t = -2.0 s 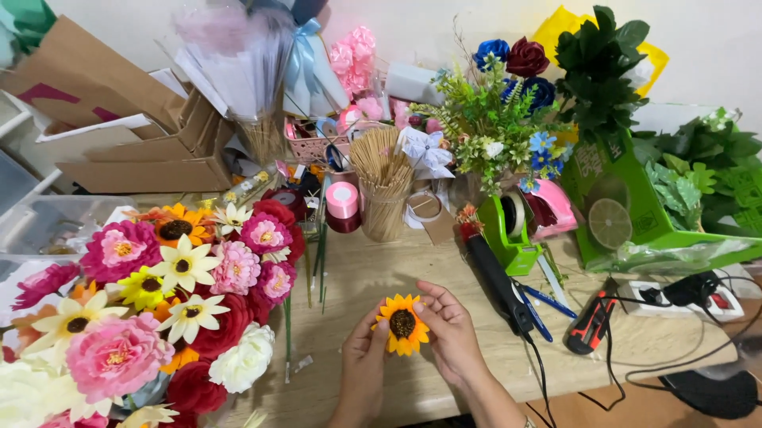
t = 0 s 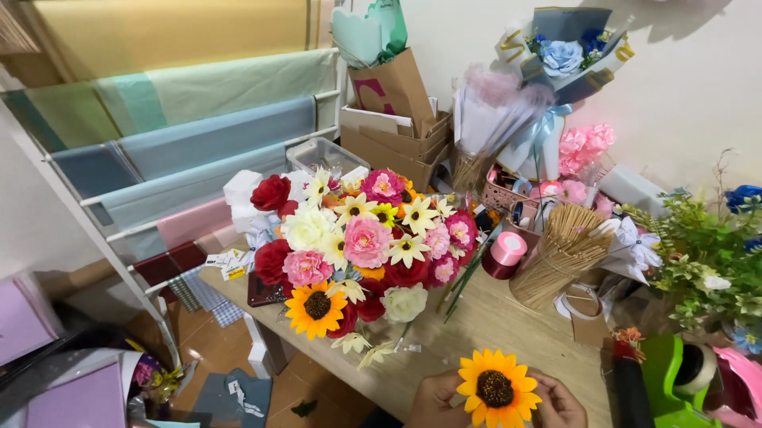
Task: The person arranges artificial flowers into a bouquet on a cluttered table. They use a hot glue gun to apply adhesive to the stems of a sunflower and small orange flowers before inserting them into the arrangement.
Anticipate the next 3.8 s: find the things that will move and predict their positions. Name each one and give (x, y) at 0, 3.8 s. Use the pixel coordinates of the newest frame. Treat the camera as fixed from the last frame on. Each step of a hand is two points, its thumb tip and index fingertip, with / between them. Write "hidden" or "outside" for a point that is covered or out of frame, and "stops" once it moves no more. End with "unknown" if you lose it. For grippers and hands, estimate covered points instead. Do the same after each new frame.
orange-yellow artificial sunflower: (495, 388) (356, 170)
left hand: (486, 399)/(490, 389) (359, 192)/(370, 168)

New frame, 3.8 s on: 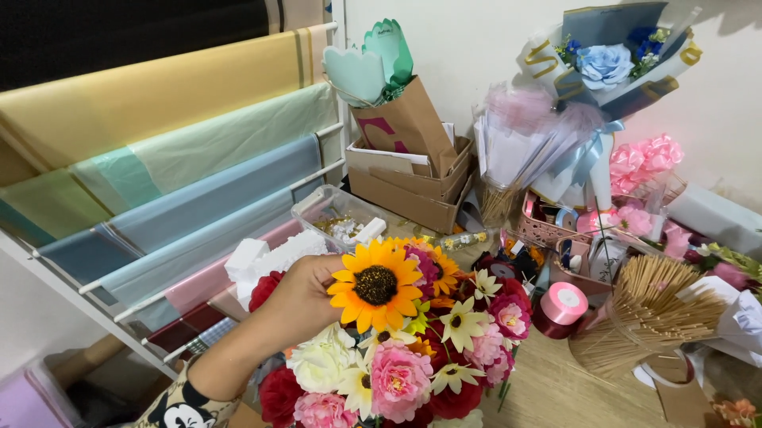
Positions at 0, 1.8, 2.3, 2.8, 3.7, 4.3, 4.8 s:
orange-yellow artificial sunflower: (375, 285) (386, 315) (386, 315) (393, 302) outside (607, 417) (600, 411)
left hand: (383, 311)/(393, 272) (390, 365)/(404, 339) (337, 285)/(349, 274) (345, 305)/(338, 286) outside (575, 420)/(585, 403) (551, 403)/(570, 406)

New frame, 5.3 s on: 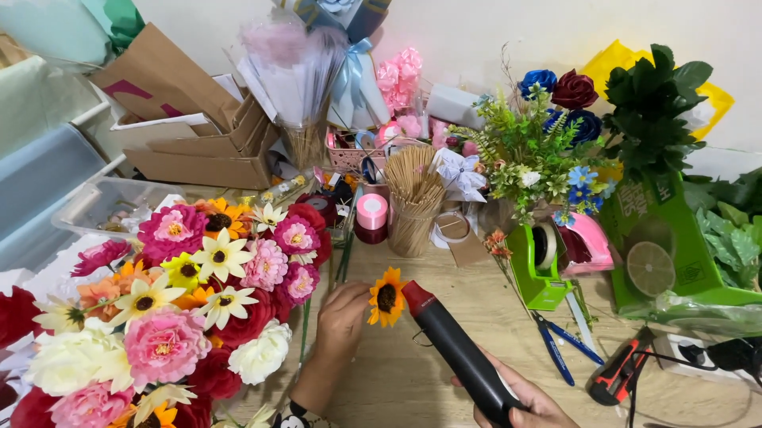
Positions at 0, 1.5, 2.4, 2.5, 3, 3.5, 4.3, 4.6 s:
orange-yellow artificial sunflower: (386, 297) (391, 303) (393, 302) (390, 301) (392, 311) (404, 327) stops
black heat gun with red nozzle: (462, 355) (502, 372) (496, 381) (503, 378) (510, 369) (501, 361) (503, 374) (498, 372)
left hand: (368, 298)/(379, 295) (367, 304)/(382, 304) (375, 310)/(391, 303) (370, 309)/(386, 302) (375, 319)/(386, 321) (376, 333)/(403, 327) (367, 329)/(393, 326) (373, 326)/(392, 323)
right hand: (513, 412)/(469, 348) (562, 416)/(510, 355) (555, 427)/(506, 365) outside/(512, 362) (570, 412)/(515, 349) (548, 400)/(508, 335) (564, 416)/(506, 350) (559, 413)/(502, 347)

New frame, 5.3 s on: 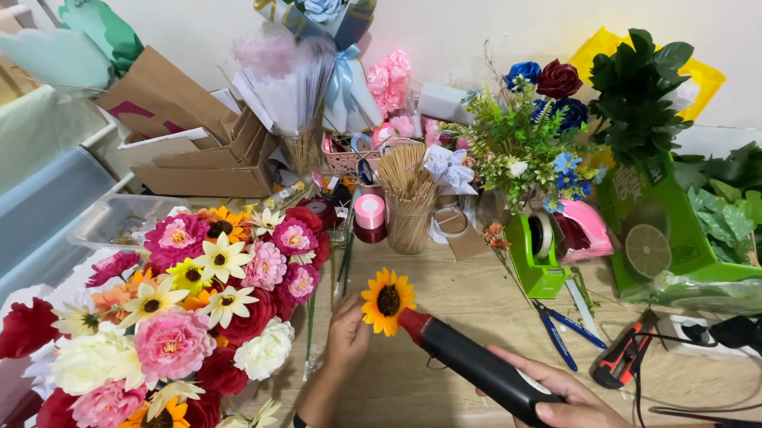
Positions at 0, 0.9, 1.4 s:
orange-yellow artificial sunflower: (388, 301) (370, 310) (370, 321)
black heat gun with red nozzle: (479, 366) (500, 330) (497, 293)
left hand: (367, 313)/(381, 315) (367, 327)/(375, 323) (365, 334)/(374, 330)
right hand: (537, 405)/(489, 349) (511, 365)/(511, 318) (508, 326)/(523, 298)

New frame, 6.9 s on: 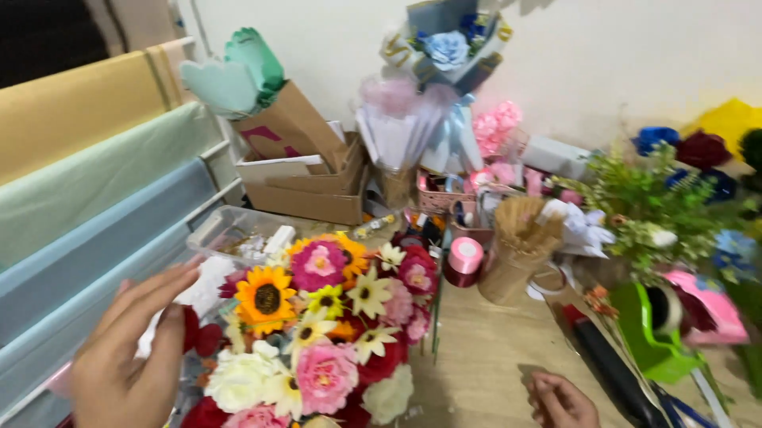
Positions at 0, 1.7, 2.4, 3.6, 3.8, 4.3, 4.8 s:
black heat gun with red nozzle: (607, 363) outside (618, 386) stops
sprig of small orange flowers: (599, 302) (625, 307) (550, 328) (519, 318) (508, 318) (516, 323) (508, 324)
left hand: (175, 306)/(195, 279) (624, 341)/(620, 350) (538, 348)/(541, 341) (502, 335)/(502, 328) (498, 334)/(497, 329) (508, 340)/(506, 334) (502, 335)/(497, 333)
right hand: (538, 381)/(532, 378) outside outside/(634, 391) (520, 334)/(520, 326) (517, 336)/(520, 325) (520, 336)/(521, 331) (518, 341)/(522, 337)

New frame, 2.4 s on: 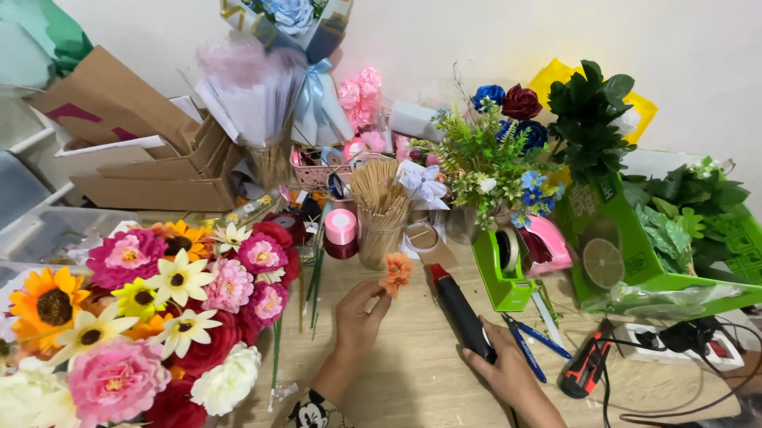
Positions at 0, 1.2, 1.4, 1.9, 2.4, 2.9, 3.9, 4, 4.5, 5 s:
black heat gun with red nozzle: (463, 315) (459, 317) (459, 317) (459, 317) (459, 317) (459, 317) (459, 317) (459, 317) (462, 313) (480, 346)
sprig of small orange flowers: (395, 275) (376, 272) (368, 274) (374, 277) (367, 279) (353, 270) (364, 277) stops
left hand: (388, 295)/(390, 288) (365, 291)/(366, 284) (363, 290)/(363, 286) (369, 294)/(367, 289) (365, 291)/(361, 290) (360, 290)/(355, 287) (365, 293)/(363, 287) (365, 293)/(361, 286) (362, 293)/(357, 281) (368, 296)/(359, 278)
right hand: (466, 351)/(480, 317) (378, 286)/(378, 279) (378, 289)/(380, 279) (379, 289)/(380, 284) (378, 293)/(381, 289) (369, 294)/(373, 275) (379, 299)/(380, 292) (375, 298)/(376, 288) (462, 346)/(482, 313) (498, 377)/(474, 355)

